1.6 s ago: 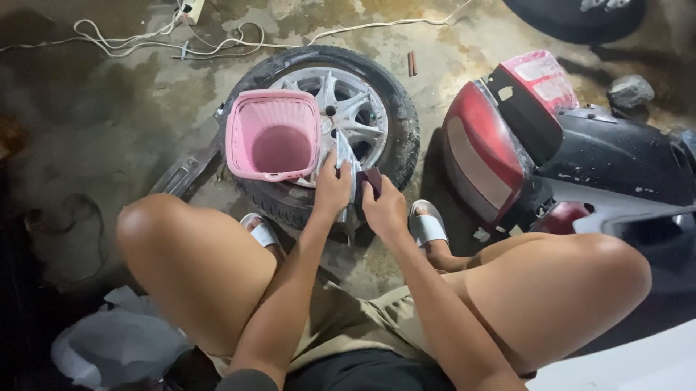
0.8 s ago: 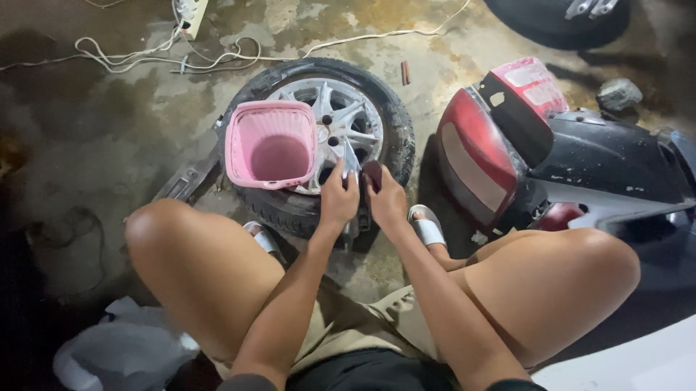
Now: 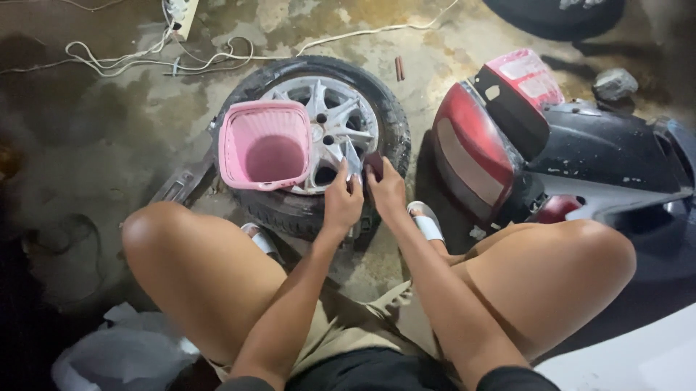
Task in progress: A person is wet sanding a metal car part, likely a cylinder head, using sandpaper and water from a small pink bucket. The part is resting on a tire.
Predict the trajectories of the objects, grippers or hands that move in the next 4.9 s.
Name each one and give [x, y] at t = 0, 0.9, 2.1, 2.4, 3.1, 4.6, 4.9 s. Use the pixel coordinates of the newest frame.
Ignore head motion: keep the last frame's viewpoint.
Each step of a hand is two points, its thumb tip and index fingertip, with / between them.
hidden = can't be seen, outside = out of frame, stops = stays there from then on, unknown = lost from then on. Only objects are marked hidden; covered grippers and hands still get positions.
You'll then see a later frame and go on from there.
silver finned metal part: [355, 182] [341, 186] [342, 187] [340, 191] [338, 192] [347, 188] [348, 187]
dark red folded sandpaper: [373, 165] [359, 177] [387, 172] [371, 177] [361, 188] [370, 177] [372, 177]
left hand: [355, 178]/[346, 160] [336, 161]/[325, 151] [333, 168]/[324, 150] [328, 164]/[310, 159] [343, 173]/[314, 157] [341, 164]/[331, 157] [344, 161]/[334, 157]
right hand: [369, 166]/[379, 155] [355, 186]/[359, 174] [384, 164]/[381, 174] [364, 173]/[363, 183] [356, 184]/[355, 201] [365, 173]/[365, 185] [367, 172]/[363, 186]

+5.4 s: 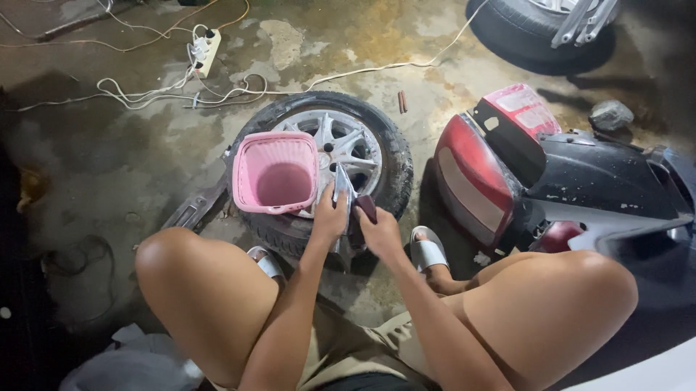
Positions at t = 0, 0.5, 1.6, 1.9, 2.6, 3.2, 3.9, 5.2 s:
silver finned metal part: [345, 210] [352, 206] [349, 213] [340, 211] [349, 212] [351, 212] [338, 213] [359, 209]
dark red folded sandpaper: [365, 207] [369, 209] [380, 193] [361, 209] [369, 187] [380, 191] [356, 204] [376, 191]
left hand: [344, 187]/[333, 182] [354, 191]/[342, 178] [343, 192]/[331, 183] [337, 190]/[326, 185] [356, 203]/[341, 189] [346, 197]/[333, 188] [333, 190]/[322, 187] [366, 212]/[351, 191]
right hand: [356, 211]/[359, 217] [366, 220]/[372, 207] [373, 191]/[373, 204] [353, 210]/[354, 223] [362, 188]/[371, 198] [379, 185]/[374, 207] [353, 208]/[357, 225] [372, 192]/[378, 203]

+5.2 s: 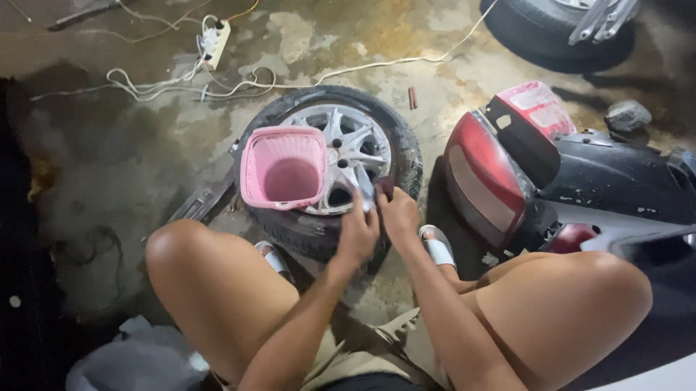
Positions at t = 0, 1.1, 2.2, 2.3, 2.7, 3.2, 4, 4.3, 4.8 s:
silver finned metal part: [367, 206] [354, 207] [353, 207] stops
dark red folded sandpaper: [384, 189] [389, 190] [380, 193] [380, 195] [373, 195] stops
left hand: [373, 210]/[358, 188] [348, 187]/[338, 178] [345, 184]/[336, 178] [345, 183]/[336, 178] [346, 183]/[335, 179] [357, 190]/[329, 180] [353, 191]/[328, 179] [354, 192]/[329, 179] [356, 198]/[329, 178]
right hand: [380, 189]/[386, 201] [385, 188]/[382, 200] [375, 193]/[373, 201] [375, 193]/[373, 202] [368, 194]/[365, 208] [363, 193]/[364, 212] stops

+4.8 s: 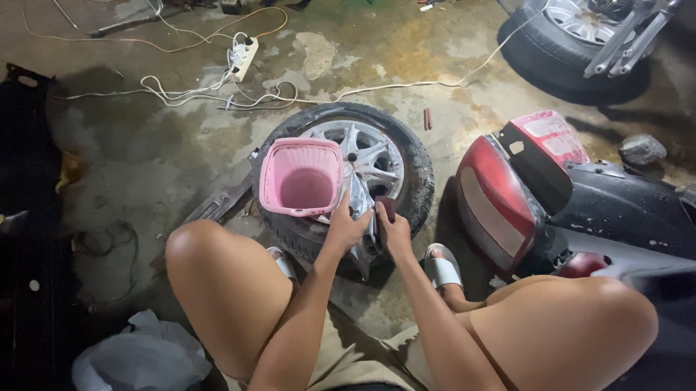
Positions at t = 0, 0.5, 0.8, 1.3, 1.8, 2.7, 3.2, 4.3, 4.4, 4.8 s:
silver finned metal part: [362, 219] [362, 218] [363, 220] [365, 216] [349, 207] [351, 203] [359, 210] [358, 222] stops
dark red folded sandpaper: [385, 210] [385, 210] [385, 210] [388, 175] [310, 170] [303, 173] [366, 167] [374, 225] stops
left hand: [372, 210]/[346, 189] [372, 211]/[347, 190] [371, 209]/[346, 190] [370, 206]/[345, 189] [357, 213]/[335, 191] [356, 211]/[339, 193] [351, 193]/[340, 188] [359, 209]/[338, 192] [359, 211]/[340, 196] [365, 209]/[346, 195]
right hand: [378, 206]/[380, 228] [377, 207]/[380, 229] [378, 208]/[379, 229] [386, 169]/[378, 190] [304, 169]/[318, 168] [301, 177]/[302, 183] [361, 168]/[362, 169] [375, 217]/[373, 239] [373, 214]/[372, 236] [376, 212]/[380, 223]

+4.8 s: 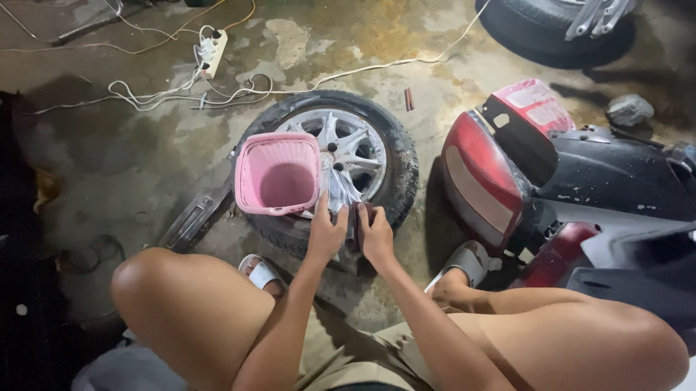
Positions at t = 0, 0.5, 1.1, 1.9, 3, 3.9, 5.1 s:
left hand: [346, 204]/[326, 190] [339, 206]/[322, 193] [337, 206]/[318, 192] [338, 211]/[319, 199] [351, 214]/[335, 194] [348, 206]/[329, 188] [355, 220]/[336, 203]
right hand: [359, 206]/[365, 216] [356, 205]/[359, 217] [354, 204]/[358, 215] [357, 204]/[361, 218] [367, 204]/[370, 218] [365, 206]/[369, 220] [372, 201]/[376, 216]

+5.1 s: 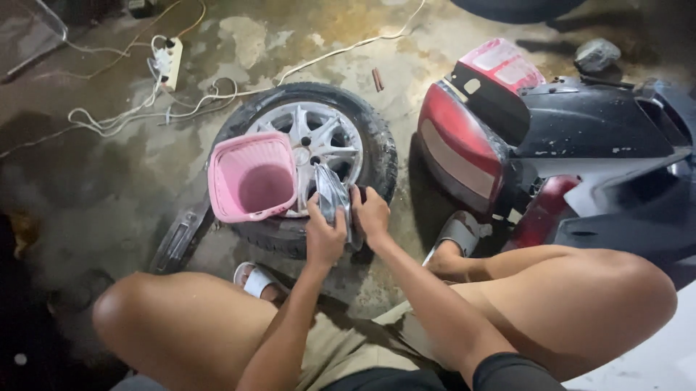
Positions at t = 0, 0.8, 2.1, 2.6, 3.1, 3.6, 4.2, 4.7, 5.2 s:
left hand: [339, 210]/[318, 195] [324, 190]/[306, 182] [329, 201]/[303, 187] stops
right hand: [355, 188]/[361, 202] [371, 183]/[369, 202] [352, 201]/[355, 213] [340, 195]/[348, 199] [343, 198]/[345, 202] [343, 198]/[347, 202] [353, 192]/[357, 196] [363, 216]/[349, 205] [354, 209]/[342, 205]

